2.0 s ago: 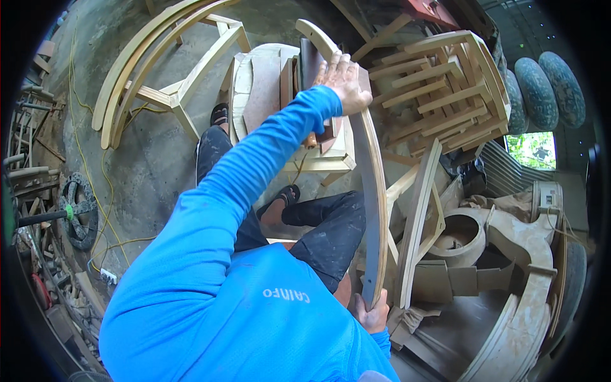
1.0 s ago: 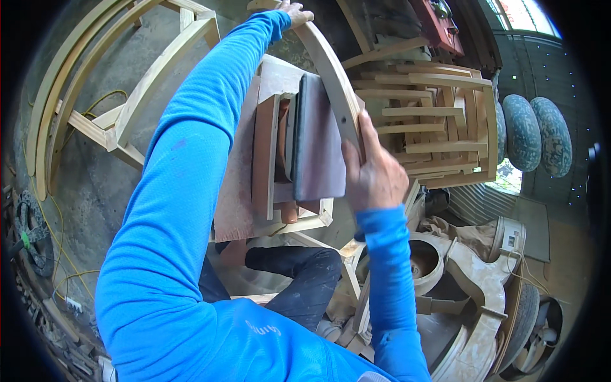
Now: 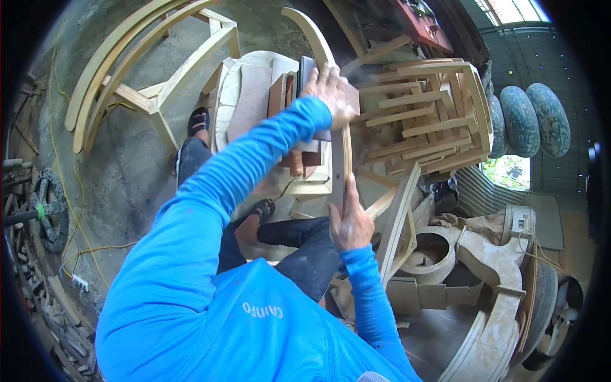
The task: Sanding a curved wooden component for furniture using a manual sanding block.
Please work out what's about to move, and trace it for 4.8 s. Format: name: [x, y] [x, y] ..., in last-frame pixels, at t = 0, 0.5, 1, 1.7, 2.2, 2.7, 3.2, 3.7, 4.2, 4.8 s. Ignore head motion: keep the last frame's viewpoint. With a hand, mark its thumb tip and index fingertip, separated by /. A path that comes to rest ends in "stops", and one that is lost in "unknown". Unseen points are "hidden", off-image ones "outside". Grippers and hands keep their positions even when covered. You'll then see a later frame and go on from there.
curved wooden rail with drilled holes: [340, 129] [339, 179] [331, 154] [328, 112] [340, 85] [326, 126] [356, 75] [367, 75] [331, 122] [336, 76]
left hand: [346, 105]/[340, 76] [354, 199]/[330, 164] [338, 190]/[312, 148] [340, 93]/[328, 50] [360, 55]/[349, 12] [328, 147]/[322, 104] [383, 37]/outside [402, 35]/outside [353, 90]/[347, 46] [359, 27]/outside
right hand: [332, 206]/[354, 175] [325, 304]/[343, 292] [312, 263]/[326, 254] [304, 166]/[324, 157] [312, 131]/[334, 123] [284, 218]/[303, 206] [324, 112]/[347, 106] [333, 109]/[349, 105] [299, 163]/[315, 155] [314, 138]/[338, 126]

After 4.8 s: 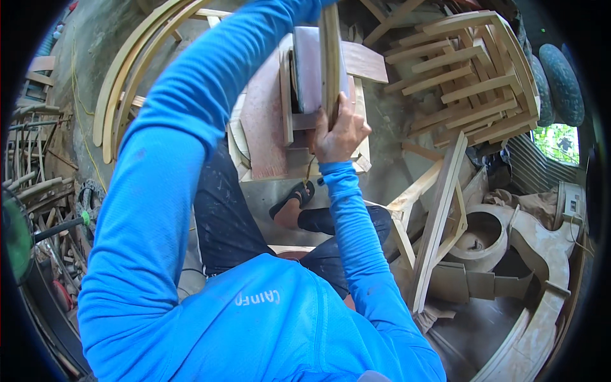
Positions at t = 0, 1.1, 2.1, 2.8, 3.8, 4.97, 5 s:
curved wooden rail with drilled holes: [329, 38] [336, 46] [331, 143] [329, 58] [315, 203] [375, 230] [375, 228]
left hand: outside outside [341, 83]/[334, 53] outside [203, 50]/[239, 58] [371, 258]/[381, 233] [369, 257]/[380, 232]
right hand: [322, 110]/[345, 92] [319, 126]/[348, 106] [319, 232]/[341, 212] [322, 125]/[350, 100] [412, 280]/[424, 275] [380, 314]/[395, 306] [373, 314]/[384, 308]

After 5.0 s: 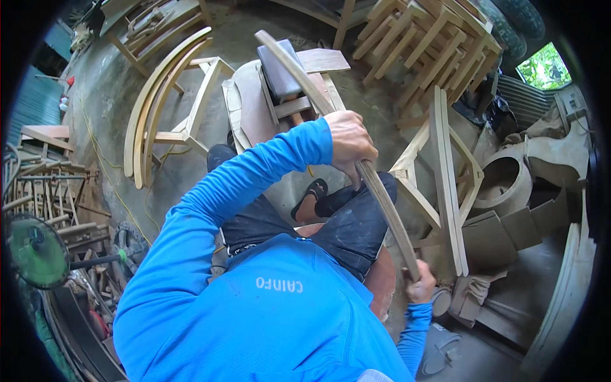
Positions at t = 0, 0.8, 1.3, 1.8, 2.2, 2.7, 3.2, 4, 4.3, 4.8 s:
curved wooden rail with drilled holes: [363, 166] [314, 91] [307, 88] [320, 177] [312, 150] [293, 90] [305, 110] [311, 89] [288, 61] [331, 137]
left hand: [358, 183]/[360, 158] [293, 53]/[300, 42] [280, 46]/[273, 31] [298, 117]/[283, 93] [291, 85]/[281, 64] [266, 21]/[259, 11] [288, 67]/[280, 46] [289, 46]/[281, 31] [256, 20]/[251, 8] [314, 100]/[299, 80]
right hand: [403, 270]/[414, 261] [351, 186]/[362, 173] [359, 164]/[359, 141] [409, 276]/[413, 267] [406, 262]/[408, 252] [357, 174]/[361, 141] [374, 211]/[374, 177] [385, 181]/[375, 132] [350, 120]/[338, 82] [456, 276]/[450, 225]

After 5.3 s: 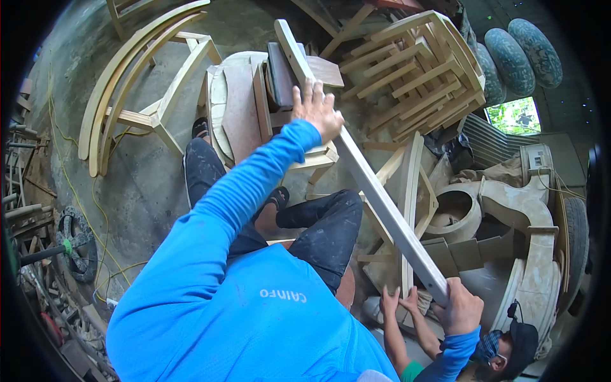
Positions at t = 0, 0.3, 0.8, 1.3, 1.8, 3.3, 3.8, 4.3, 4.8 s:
curved wooden rail with drilled holes: [361, 170] [362, 190] [355, 170] [344, 162] [312, 98] [338, 168] [305, 80] [284, 37] [289, 17]
left hand: [336, 116]/[327, 93] [343, 138]/[333, 111] [321, 90]/[311, 66] [318, 92]/[310, 67] [292, 27]/[287, 9] [331, 135]/[316, 100] [301, 38]/[293, 14] outside outside
right hand: [436, 317]/[445, 295] [436, 340]/[445, 316] [432, 338]/[443, 311] [426, 339]/[436, 316] [365, 236]/[375, 214] [392, 301]/[400, 279] [331, 168]/[340, 150] [294, 92]/[306, 77] [288, 50]/[301, 39]

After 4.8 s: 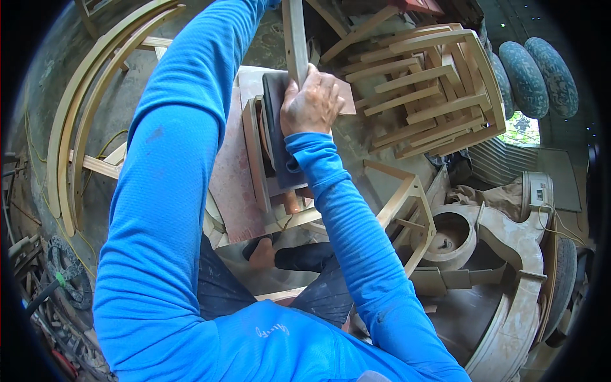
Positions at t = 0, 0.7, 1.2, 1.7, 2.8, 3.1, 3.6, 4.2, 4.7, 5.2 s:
curved wooden rail with drilled holes: [294, 24] [315, 206] [294, 255] [320, 283] [303, 304] [363, 305] [392, 334] [376, 296] [374, 288] [353, 276]
left hand: outside [319, 180]/[288, 138] [281, 191]/[233, 170] [223, 218]/[244, 213] [232, 295]/[293, 294] [365, 278]/[368, 271] [356, 219]/[342, 177] [321, 116]/[308, 78] [335, 155]/[321, 112] [310, 113]/[304, 75]
right hand: [292, 84]/[313, 67] [337, 308]/[347, 292] [350, 344]/[350, 337] [374, 325]/[388, 315] [390, 323]/[390, 300] [433, 346]/[426, 347] outside outside outside [392, 377]/[406, 364]

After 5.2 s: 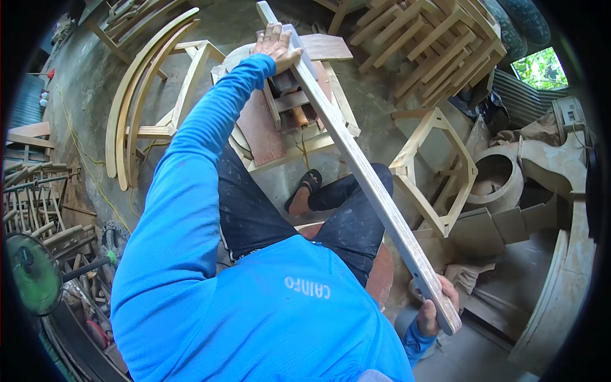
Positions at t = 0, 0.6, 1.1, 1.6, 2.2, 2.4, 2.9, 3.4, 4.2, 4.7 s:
curved wooden rail with drilled holes: [348, 148] [339, 156] [312, 104] [298, 80] [324, 130] [314, 104] [287, 56] [277, 29] [291, 65] [273, 24]
left hand: [298, 50]/[287, 29] [303, 63]/[293, 39] [282, 25]/[277, 5] [287, 23]/[272, 1] [334, 123]/[317, 87] [314, 82]/[297, 51] [275, 16]/outside outside [291, 37]/[267, 14] [268, 7]/[244, 3]
right hand: [427, 305]/[445, 285] [418, 323]/[429, 299] [376, 248]/[384, 225] [331, 162]/[339, 138] [380, 256]/[386, 237] [364, 213]/[368, 191] [315, 115]/[321, 94] [288, 60]/[296, 44] [311, 117]/[318, 98] [283, 59]/[292, 45]

